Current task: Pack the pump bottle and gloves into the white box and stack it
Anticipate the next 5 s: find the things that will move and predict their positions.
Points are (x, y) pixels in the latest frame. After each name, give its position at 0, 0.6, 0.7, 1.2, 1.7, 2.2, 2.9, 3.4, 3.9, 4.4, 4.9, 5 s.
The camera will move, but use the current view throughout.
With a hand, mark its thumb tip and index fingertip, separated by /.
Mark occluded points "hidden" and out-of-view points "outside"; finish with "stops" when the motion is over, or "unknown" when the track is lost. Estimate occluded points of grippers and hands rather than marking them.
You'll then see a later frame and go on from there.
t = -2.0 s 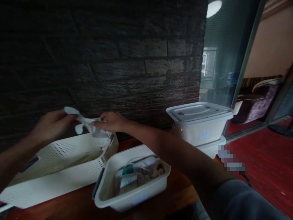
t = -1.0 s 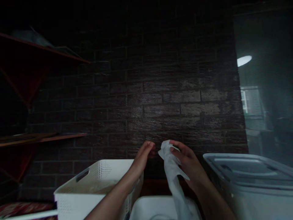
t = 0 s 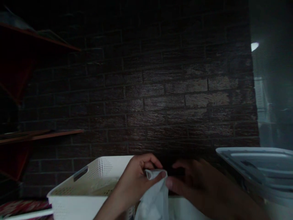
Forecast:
white disposable glove: (155, 199) (171, 187) (173, 187) (168, 186) (170, 191) (169, 203) (165, 211) (154, 171) (141, 170) (134, 190) (163, 196) (165, 197)
left hand: (167, 175)/(160, 172) (161, 158)/(160, 170) (163, 159)/(162, 167) (163, 157)/(158, 173) (154, 156)/(152, 172) (156, 155)/(155, 173) (166, 160)/(173, 170) (130, 138)/(135, 146) (112, 134)/(117, 139) (138, 140)/(137, 150) (160, 158)/(157, 174) (158, 155)/(157, 172)
right hand: (171, 184)/(172, 180) (175, 155)/(176, 167) (175, 154)/(176, 167) (172, 160)/(169, 162) (175, 155)/(175, 158) (174, 155)/(178, 176) (155, 199)/(154, 190) (157, 184)/(163, 206) (161, 202)/(168, 215) (165, 219)/(170, 191) (172, 159)/(171, 170) (175, 155)/(174, 164)

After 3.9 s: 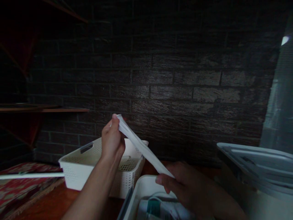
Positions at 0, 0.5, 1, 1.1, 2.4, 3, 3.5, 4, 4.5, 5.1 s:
white disposable glove: (144, 150) (137, 166) (164, 174) (165, 175) (189, 175) (199, 181) (192, 181) (166, 172) (158, 171) (148, 190)
left hand: (119, 115)/(123, 121) (143, 123)/(142, 133) (164, 142)/(159, 156) (162, 139)/(159, 155) unknown
right hand: (161, 179)/(165, 190) (163, 192)/(169, 172) (176, 145)/(173, 155) (179, 142)/(175, 149) (201, 132)/(197, 139) (219, 130)/(212, 139) (200, 134)/(197, 143) (172, 148)/(171, 150) (161, 174)/(166, 188) (162, 169)/(158, 151)

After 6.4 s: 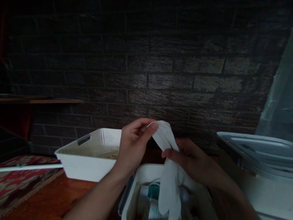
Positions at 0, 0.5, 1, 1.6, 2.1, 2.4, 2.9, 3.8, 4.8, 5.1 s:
white disposable glove: (170, 166) (162, 140) (154, 141) (157, 155) (169, 169) (174, 182) (169, 164) (173, 185) (168, 189) (169, 192)
left hand: (159, 125)/(158, 124) (136, 110)/(136, 111) (127, 106)/(128, 109) (157, 125)/(155, 129) (154, 122)/(158, 118) (163, 140)/(166, 135) (158, 120)/(157, 119) (158, 173)/(156, 165) (152, 188)/(159, 176) unknown
right hand: (164, 152)/(163, 157) (160, 151)/(164, 161) (159, 174)/(168, 182) (159, 155)/(158, 150) (164, 146)/(161, 152) (159, 172)/(154, 161) (185, 185)/(175, 173) (183, 179)/(182, 178) (179, 186)/(177, 179) (187, 208)/(188, 199)

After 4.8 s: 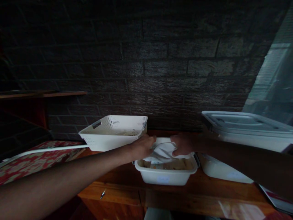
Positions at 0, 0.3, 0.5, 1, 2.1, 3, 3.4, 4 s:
right hand: (170, 149)/(169, 145) (175, 160)/(176, 155) (174, 162)/(176, 159) (178, 163)/(178, 160) (176, 143)/(180, 149) (185, 163)/(183, 147) (187, 162)/(183, 142) (187, 161)/(182, 146)

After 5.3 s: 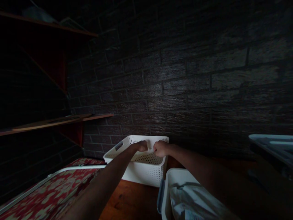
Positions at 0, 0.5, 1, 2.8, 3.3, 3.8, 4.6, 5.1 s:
white disposable glove: (149, 149) (168, 134) (202, 148) (205, 168) (194, 174) (193, 170) (189, 165) (193, 168)
right hand: (152, 153)/(152, 150) (168, 127)/(166, 125) (197, 120)/(196, 126) (204, 141)/(209, 155) (197, 151)/(197, 152) (197, 151)/(194, 155) (202, 150)/(203, 153) (201, 150)/(197, 156)

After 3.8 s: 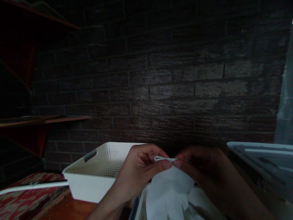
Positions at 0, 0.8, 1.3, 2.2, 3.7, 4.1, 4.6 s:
white disposable glove: (168, 191) (165, 183) (169, 187) (173, 194) (169, 195) (173, 181) (159, 164)
left hand: (171, 164)/(168, 162) (161, 149)/(161, 146) (168, 154)/(170, 150) (174, 155)/(177, 152) (166, 148)/(173, 151) (164, 144)/(173, 150) (146, 129)/(151, 128)
right hand: (175, 164)/(173, 168) (182, 161)/(182, 166) (180, 162)/(175, 169) (175, 160)/(176, 172) (163, 187)/(164, 181) (157, 178)/(160, 183) (163, 180)/(175, 209)

